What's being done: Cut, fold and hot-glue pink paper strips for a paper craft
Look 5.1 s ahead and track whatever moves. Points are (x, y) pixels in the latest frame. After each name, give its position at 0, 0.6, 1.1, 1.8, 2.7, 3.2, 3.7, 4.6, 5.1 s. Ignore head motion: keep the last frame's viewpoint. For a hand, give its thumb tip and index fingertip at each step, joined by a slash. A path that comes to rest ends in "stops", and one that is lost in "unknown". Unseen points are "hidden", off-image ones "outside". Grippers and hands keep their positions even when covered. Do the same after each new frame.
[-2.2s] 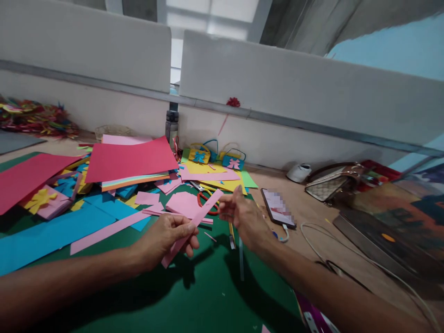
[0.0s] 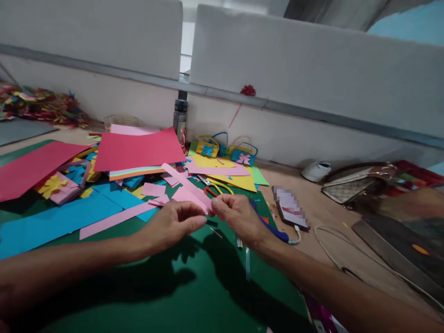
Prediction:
narrow folded pink paper strip: (189, 189) (183, 200) (176, 194) (184, 207) (180, 241) (194, 234) (192, 248) (184, 242) (185, 203)
flat pink paper strip: (121, 216) (121, 216) (121, 216) (121, 216) (121, 216) (121, 216) (121, 216) (121, 216) (106, 220)
left hand: (206, 218)/(203, 224) (198, 203)/(192, 217) (195, 192)/(196, 206) (166, 183)/(168, 201) (173, 244)/(168, 252) (175, 236)/(162, 251) (180, 244)/(168, 260) (142, 244)/(144, 252) (137, 206)/(140, 213)
right hand: (211, 199)/(215, 215) (218, 195)/(220, 203) (199, 212)/(206, 234) (214, 222)/(222, 245) (194, 245)/(190, 251) (224, 229)/(237, 248) (208, 248)/(211, 251) (230, 244)/(221, 253) (234, 213)/(221, 215)

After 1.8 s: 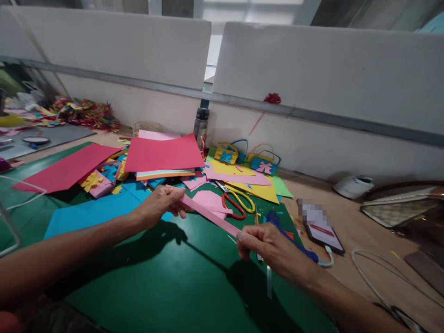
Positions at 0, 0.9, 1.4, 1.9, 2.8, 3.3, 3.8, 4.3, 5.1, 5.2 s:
narrow folded pink paper strip: (205, 213) (198, 245) (213, 240) (210, 254) (202, 247) (203, 208) (209, 192) (211, 197) stops
flat pink paper strip: (143, 216) (143, 216) (143, 216) (143, 216) (143, 216) (132, 217) (120, 219) (159, 207) (140, 177) (144, 164)
left hand: (190, 187)/(189, 205) (192, 248)/(187, 256) (195, 240)/(182, 254) (199, 250)/(187, 264) (163, 244)/(164, 252) (159, 207)/(161, 214) (150, 215)/(154, 219) (146, 213)/(150, 218) (136, 179)/(142, 188) (126, 170)/(130, 179)
right hand: (236, 231)/(244, 256) (212, 253)/(208, 258) (246, 240)/(260, 262) (227, 258)/(230, 261) (250, 257)/(240, 265) (255, 224)/(241, 225) (225, 206)/(224, 201) (221, 229)/(217, 222) (210, 245)/(209, 243) (214, 248)/(216, 249)

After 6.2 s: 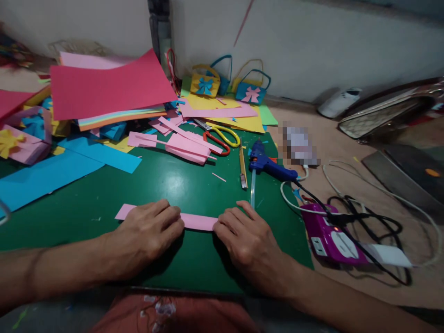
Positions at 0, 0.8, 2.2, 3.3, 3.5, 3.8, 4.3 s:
flat pink paper strip: (187, 221) (192, 193) (195, 182) (187, 178) stops
wide pink paper sheet: (219, 112) (219, 112) (219, 112) (219, 112) (219, 112) (219, 112) (208, 102)
colored paper stack with red top sheet: (114, 90) (114, 90) (114, 90) (114, 90) (110, 80) (103, 78) (103, 73)
yellow cut paper sheet: (225, 119) (225, 119) (225, 119) (225, 119) (225, 119) (225, 119) (205, 95)
left hand: (174, 227)/(180, 227) (165, 195)/(171, 196) (180, 177)/(173, 177) (125, 107)/(133, 108) (136, 118)/(137, 124) (147, 124)/(148, 129) (124, 104)/(118, 88)
right hand: (220, 227)/(217, 233) (228, 201)/(227, 203) (180, 129)/(176, 121) (177, 124)/(175, 117) (171, 104)/(174, 99) (155, 68)/(160, 71) (177, 75)/(180, 74)

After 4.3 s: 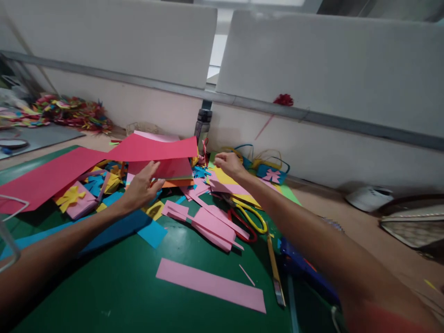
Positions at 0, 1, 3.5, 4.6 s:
wide pink paper sheet: (232, 189) (238, 172) outside (168, 326)
yellow cut paper sheet: (229, 179) (240, 190) stops
left hand: (162, 179)/(161, 164) (175, 202)/(179, 199) outside outside
right hand: (208, 160)/(209, 158) (226, 159)/(229, 153) outside outside

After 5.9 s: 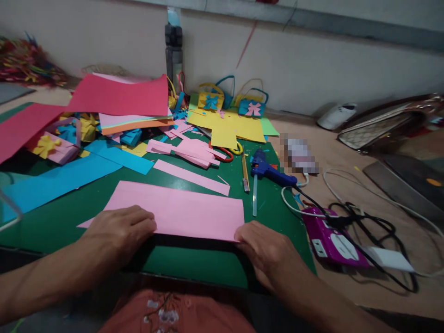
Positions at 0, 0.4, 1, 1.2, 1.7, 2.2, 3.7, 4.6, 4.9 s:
wide pink paper sheet: (173, 212) (183, 209) (180, 209) (179, 208) (181, 207) (182, 211) (180, 202) stops
right hand: (242, 236)/(241, 251) (235, 217)/(240, 232) (232, 214)/(234, 222) (229, 213)/(235, 222) (233, 222)/(233, 229) (236, 229)/(240, 238) (236, 214)/(239, 226) (236, 208)/(238, 220) (236, 208)/(238, 220)

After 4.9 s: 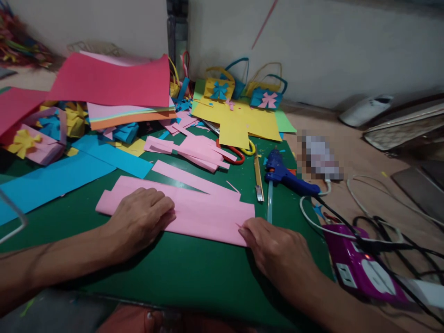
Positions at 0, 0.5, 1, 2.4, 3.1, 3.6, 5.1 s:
left hand: (171, 209)/(166, 213) (170, 210)/(166, 215) (167, 213)/(161, 222) (170, 214)/(158, 219) (167, 213)/(156, 218) (165, 212)/(155, 220) (162, 217)/(154, 225)
right hand: (248, 224)/(249, 237) (249, 227)/(248, 239) (245, 230)/(248, 242) (243, 231)/(250, 245) (243, 233)/(251, 247) (244, 235)/(251, 247) (252, 240)/(257, 255)

